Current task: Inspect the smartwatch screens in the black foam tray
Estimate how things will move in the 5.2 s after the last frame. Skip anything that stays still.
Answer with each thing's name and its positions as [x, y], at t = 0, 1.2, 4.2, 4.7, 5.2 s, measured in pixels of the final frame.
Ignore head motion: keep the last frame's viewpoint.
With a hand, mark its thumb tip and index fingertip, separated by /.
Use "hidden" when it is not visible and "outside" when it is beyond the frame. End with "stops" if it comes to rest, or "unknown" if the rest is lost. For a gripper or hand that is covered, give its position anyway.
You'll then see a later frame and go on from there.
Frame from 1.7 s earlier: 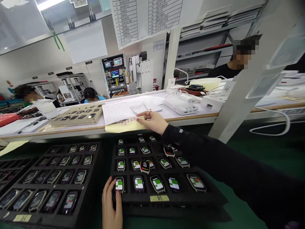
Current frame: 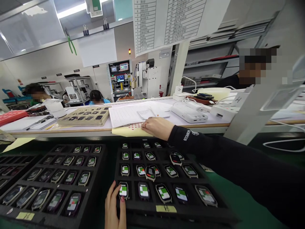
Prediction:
silver smartwatch with dark screen: [176, 159] [176, 159] outside outside outside
white pen with red end: [154, 113] [154, 113] [158, 111] [157, 105] outside
left hand: [119, 194]/[121, 185] [119, 194]/[122, 186] outside/[164, 226] unknown
right hand: [142, 128]/[146, 129] [132, 129]/[134, 129] [155, 107]/[156, 106] [161, 102]/[155, 105] unknown

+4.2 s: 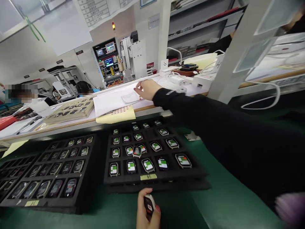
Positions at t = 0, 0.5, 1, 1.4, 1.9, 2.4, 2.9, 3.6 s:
silver smartwatch with dark screen: [150, 204] [156, 202] [162, 199] [168, 206] [165, 201] stops
white pen with red end: [139, 94] [138, 86] [229, 210] [220, 218] [208, 209] [212, 216] [213, 218] [216, 218]
right hand: [134, 89]/[136, 89] [137, 83]/[134, 88] outside/[214, 210] [209, 202]/[197, 208] [168, 197]/[183, 213] [169, 196]/[183, 215] [169, 197]/[184, 215] [171, 197]/[185, 216]

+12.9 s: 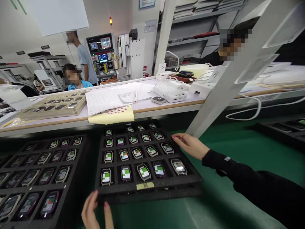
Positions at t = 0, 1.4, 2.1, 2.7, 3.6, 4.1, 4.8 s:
black foam tray of smartwatches: [138, 154] [133, 133] [123, 132] stops
left hand: [100, 196]/[92, 187] [109, 137]/[110, 135] [102, 134]/[103, 133] [104, 133]/[104, 132] stops
right hand: [172, 138]/[172, 141] [151, 149]/[143, 146] [141, 140]/[137, 142] [139, 140]/[136, 142] [129, 150]/[128, 151] [123, 143]/[122, 144] [124, 143]/[123, 146]

